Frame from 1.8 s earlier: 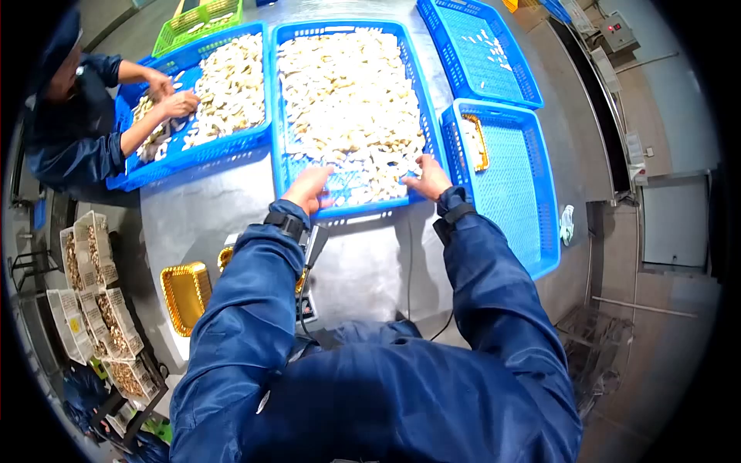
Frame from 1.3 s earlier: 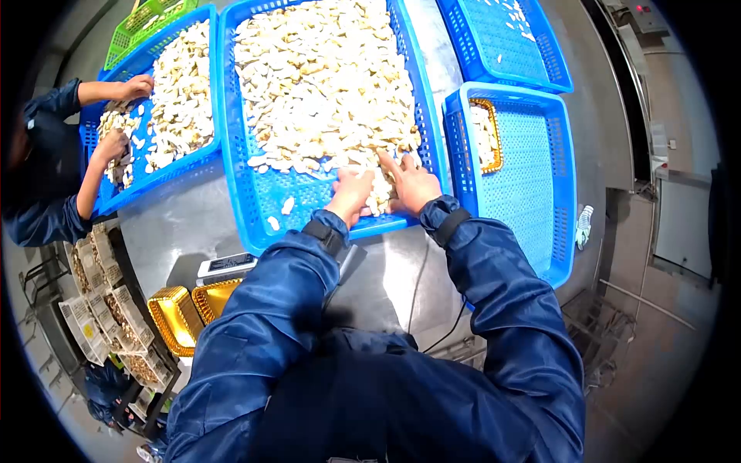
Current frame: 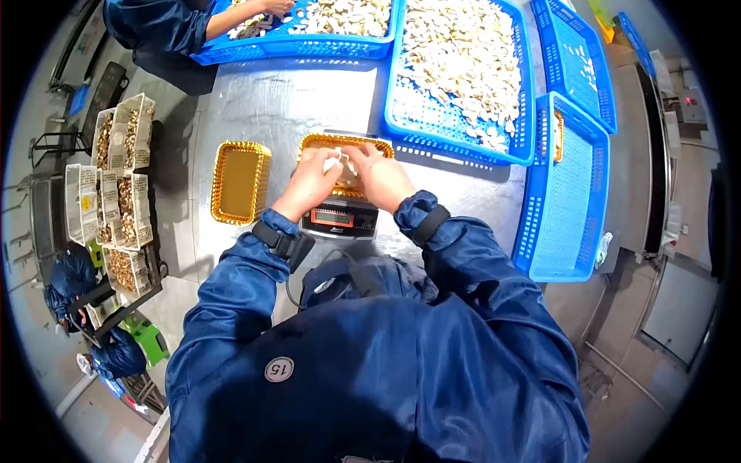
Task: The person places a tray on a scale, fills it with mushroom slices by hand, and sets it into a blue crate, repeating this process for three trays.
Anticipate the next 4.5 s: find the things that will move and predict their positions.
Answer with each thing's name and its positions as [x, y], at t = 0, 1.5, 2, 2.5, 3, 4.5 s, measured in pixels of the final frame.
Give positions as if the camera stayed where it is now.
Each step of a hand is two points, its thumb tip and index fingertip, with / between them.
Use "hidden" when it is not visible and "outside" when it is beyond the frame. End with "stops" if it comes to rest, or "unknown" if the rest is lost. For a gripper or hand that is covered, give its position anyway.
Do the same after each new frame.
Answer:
handful of mushroom slices: [340, 166] [348, 137] [348, 137] hidden hidden hidden
handful of mushroom slices: hidden [475, 106] [495, 93] [348, 154] [340, 165] [340, 165]
left hand: [338, 167]/[333, 154] [452, 87]/[434, 86] [496, 86]/[487, 83] [350, 155]/[346, 151] [317, 160]/[322, 140] [432, 162]/[451, 143]
right hand: [361, 175]/[348, 151] [477, 126]/[498, 93] [487, 105]/[493, 82] [353, 173]/[347, 142] [369, 172]/[361, 154] [438, 121]/[418, 116]

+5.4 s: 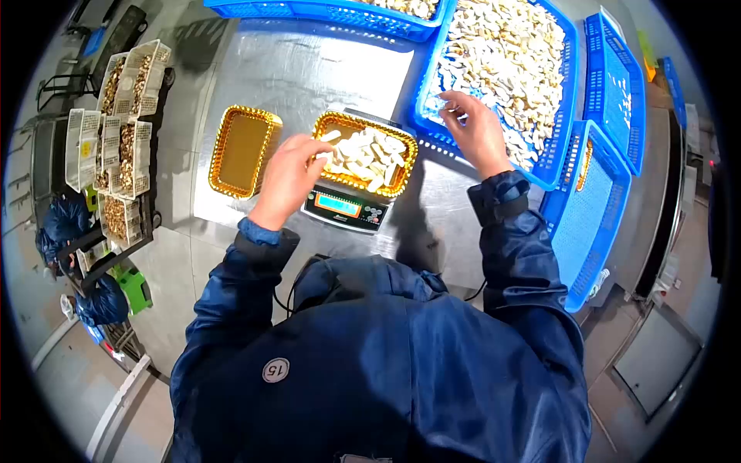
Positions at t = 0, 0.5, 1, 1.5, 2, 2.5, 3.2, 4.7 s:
left hand: [323, 161]/[327, 148] [314, 144]/[317, 130] [291, 146]/[295, 131] [290, 142]/[296, 127] [376, 177]/[393, 157] [362, 164]/[374, 147] [347, 166]/[347, 148] [348, 166]/[349, 129]
right hand: [444, 113]/[443, 98] [368, 168]/[372, 158] [436, 142]/[442, 133] [493, 142]/[494, 132] [407, 168]/[411, 148] [385, 183]/[385, 175] [369, 158]/[367, 147] [373, 148]/[369, 140]

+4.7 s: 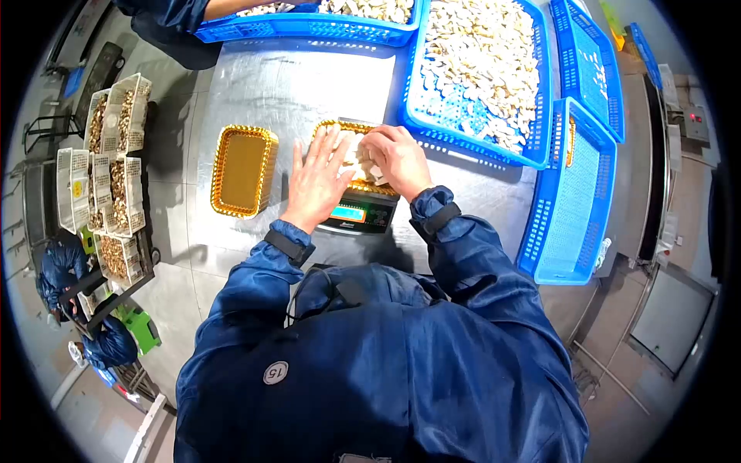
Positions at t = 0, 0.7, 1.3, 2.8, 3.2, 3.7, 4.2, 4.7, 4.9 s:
left hand: [350, 171]/[347, 135] [335, 169]/[334, 137] [331, 176]/[331, 143] [350, 173]/[356, 143] [352, 172]/[356, 142] [321, 182]/[316, 158] [321, 182]/[320, 169] stops
right hand: [373, 150]/[367, 143] [358, 155]/[355, 149] [355, 162]/[353, 155] [382, 174]/[379, 168] [381, 183]/[378, 176] [360, 178]/[359, 175] [340, 189]/[346, 180] [339, 184]/[345, 174] [338, 183]/[346, 176]

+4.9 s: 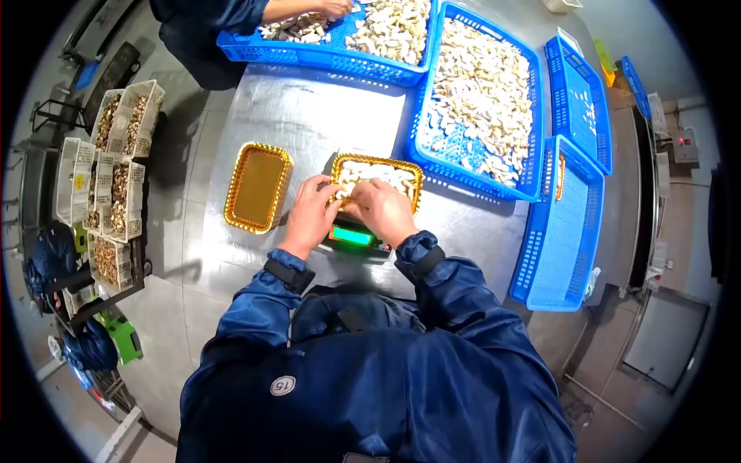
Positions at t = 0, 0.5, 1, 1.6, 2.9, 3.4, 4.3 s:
left hand: [337, 204]/[338, 188] [342, 203]/[345, 189] [364, 199]/[364, 163] [371, 200]/[372, 166] [378, 201]/[383, 173] [350, 185]/[347, 153] [322, 181]/[323, 171]
right hand: [352, 205]/[360, 199] [366, 197]/[365, 190] [380, 181]/[375, 170] [390, 174]/[387, 168] [404, 189]/[400, 181] [441, 188]/[440, 173] [427, 199]/[427, 193]

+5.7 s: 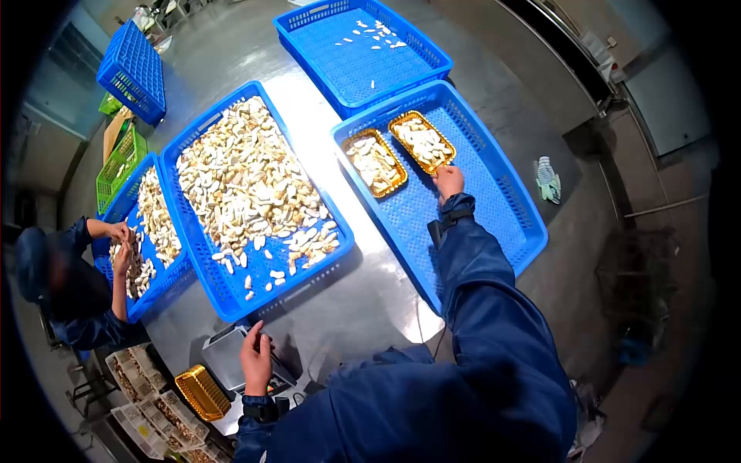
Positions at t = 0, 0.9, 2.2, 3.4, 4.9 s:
gold plastic tray: [423, 142] [405, 144] stops
gold plastic tray: [201, 392] [203, 389] [210, 383] [186, 401] [227, 396]
stack of gold trays: [204, 394] [205, 389] [206, 387] [177, 413] [212, 413]
handful of mushroom slices: [423, 142] [405, 144] stops
left hand: [265, 336]/[262, 324] [187, 396]/[178, 392] [200, 405]/[195, 406] [175, 426]/[155, 408] [211, 425]/[181, 392]
right hand: [438, 164]/[437, 167] [338, 223]/[338, 218] [211, 398]/[212, 395] [174, 424]/[172, 418] [206, 419]/[203, 410]

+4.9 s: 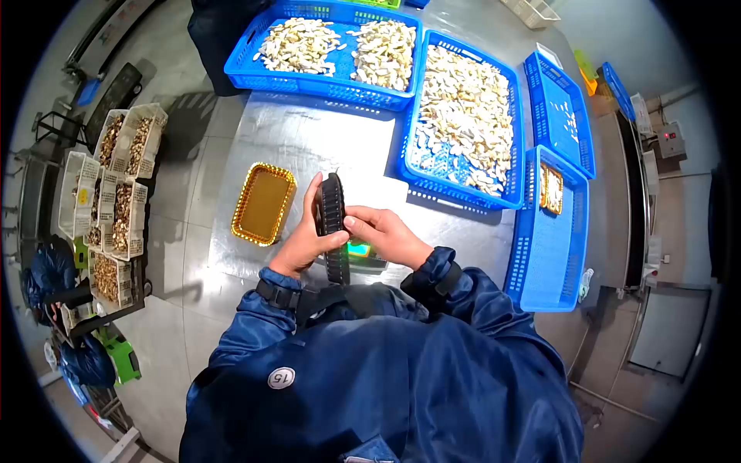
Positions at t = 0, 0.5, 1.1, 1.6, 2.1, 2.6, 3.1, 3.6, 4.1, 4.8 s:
gold plastic tray: [336, 226] [378, 189] [372, 200] [379, 207] stops
stack of gold trays: [331, 226] [267, 253] [258, 205] stops
handful of mushroom slices: hidden hidden hidden hidden hidden [457, 155] [473, 150] [483, 138] [412, 163] [374, 192]
left hand: [347, 233]/[317, 174] [230, 254]/[270, 216] [247, 195]/[238, 186] [240, 185]/[231, 167] [370, 167]/[374, 156] [438, 124]/[426, 129] [469, 141]/[455, 137] [486, 133]/[485, 136] [407, 157]/[405, 153] [313, 175]/[315, 155]
right hand: [347, 222]/[333, 213] [363, 211]/[358, 198] [398, 225]/[396, 201] [417, 253]/[418, 245] [437, 230]/[436, 223] [481, 174]/[489, 178] [466, 156]/[484, 146] [476, 147]/[486, 134] [414, 170]/[420, 148] [433, 184]/[434, 170]

